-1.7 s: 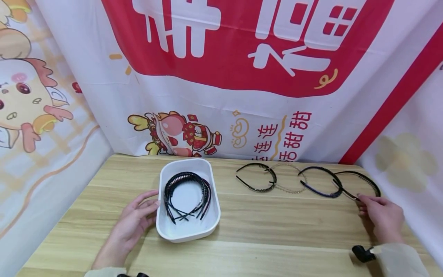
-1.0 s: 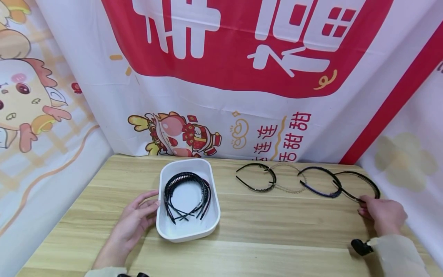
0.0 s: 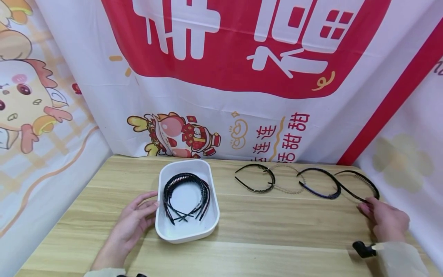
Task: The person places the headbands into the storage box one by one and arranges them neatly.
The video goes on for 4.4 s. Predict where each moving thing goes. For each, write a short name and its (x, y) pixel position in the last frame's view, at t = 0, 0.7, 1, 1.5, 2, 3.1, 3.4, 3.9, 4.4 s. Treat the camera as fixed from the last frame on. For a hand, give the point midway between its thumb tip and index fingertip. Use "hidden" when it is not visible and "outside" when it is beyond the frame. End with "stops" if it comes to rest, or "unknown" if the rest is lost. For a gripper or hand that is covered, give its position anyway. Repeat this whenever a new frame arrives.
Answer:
black toothed headband: (356, 185) (352, 181) (345, 177) (335, 176) (323, 174) (293, 178) (292, 179) (289, 179) (275, 178)
right hand: (365, 198) (359, 192) (352, 190) (343, 188) (333, 185) (305, 188) (304, 188) (301, 188) (290, 184)

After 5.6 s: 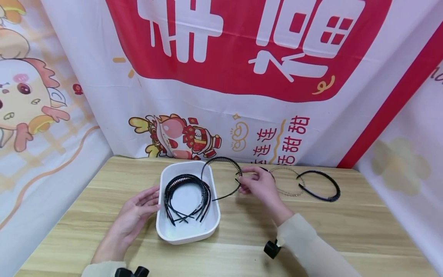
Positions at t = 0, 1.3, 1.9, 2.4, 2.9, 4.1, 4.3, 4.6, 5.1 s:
black toothed headband: (221, 178) (188, 190) stops
right hand: (237, 174) (198, 175) (197, 173) (195, 175) (197, 176) (215, 171) (227, 172) (242, 174) (264, 180)

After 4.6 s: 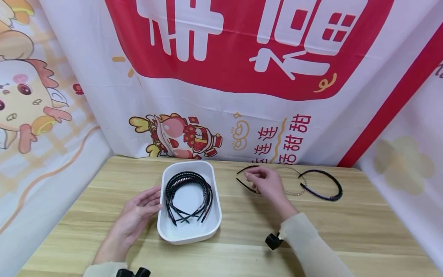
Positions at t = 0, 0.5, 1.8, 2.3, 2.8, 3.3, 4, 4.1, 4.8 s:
right hand: (243, 173) (266, 179) (304, 186) (313, 190) (314, 192) (316, 193) (329, 194) stops

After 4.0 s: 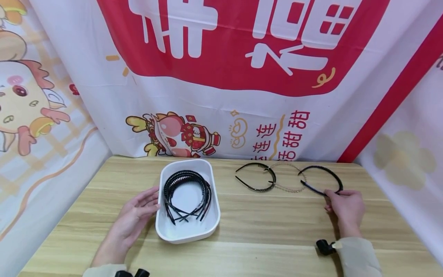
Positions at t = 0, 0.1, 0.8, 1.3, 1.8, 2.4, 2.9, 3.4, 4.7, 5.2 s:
dark blue headband: (320, 181) (321, 181) (321, 181) (322, 182) (322, 180) (320, 176) (316, 176) (313, 177) (295, 176) (288, 176)
right hand: (329, 191) (330, 191) (331, 191) (333, 191) (333, 189) (331, 186) (327, 186) (325, 186) (309, 183) (301, 182)

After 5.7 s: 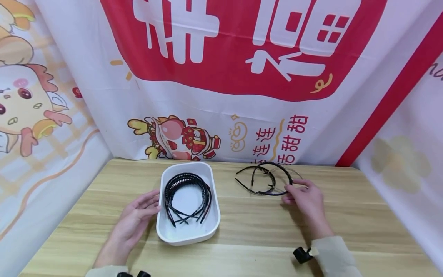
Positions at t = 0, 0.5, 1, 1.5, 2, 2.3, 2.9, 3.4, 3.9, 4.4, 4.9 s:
dark blue headband: (272, 178) (256, 178) (228, 178) (202, 182) (190, 186) (188, 187) (188, 187) (187, 188) (187, 189) (188, 186) (187, 191)
right hand: (286, 182) (270, 180) (242, 177) (216, 178) (204, 178) (202, 180) (201, 187) (200, 187) (201, 184) (202, 181) (202, 184)

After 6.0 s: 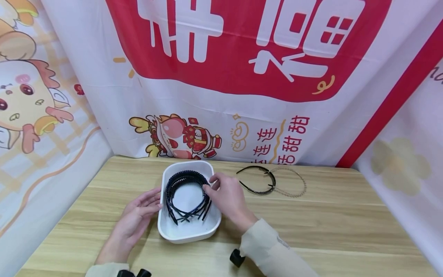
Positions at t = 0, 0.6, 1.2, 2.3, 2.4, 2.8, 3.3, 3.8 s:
right hand: (204, 184) (239, 187) (271, 191) (285, 191) (285, 191) (286, 190) (285, 190) (290, 191)

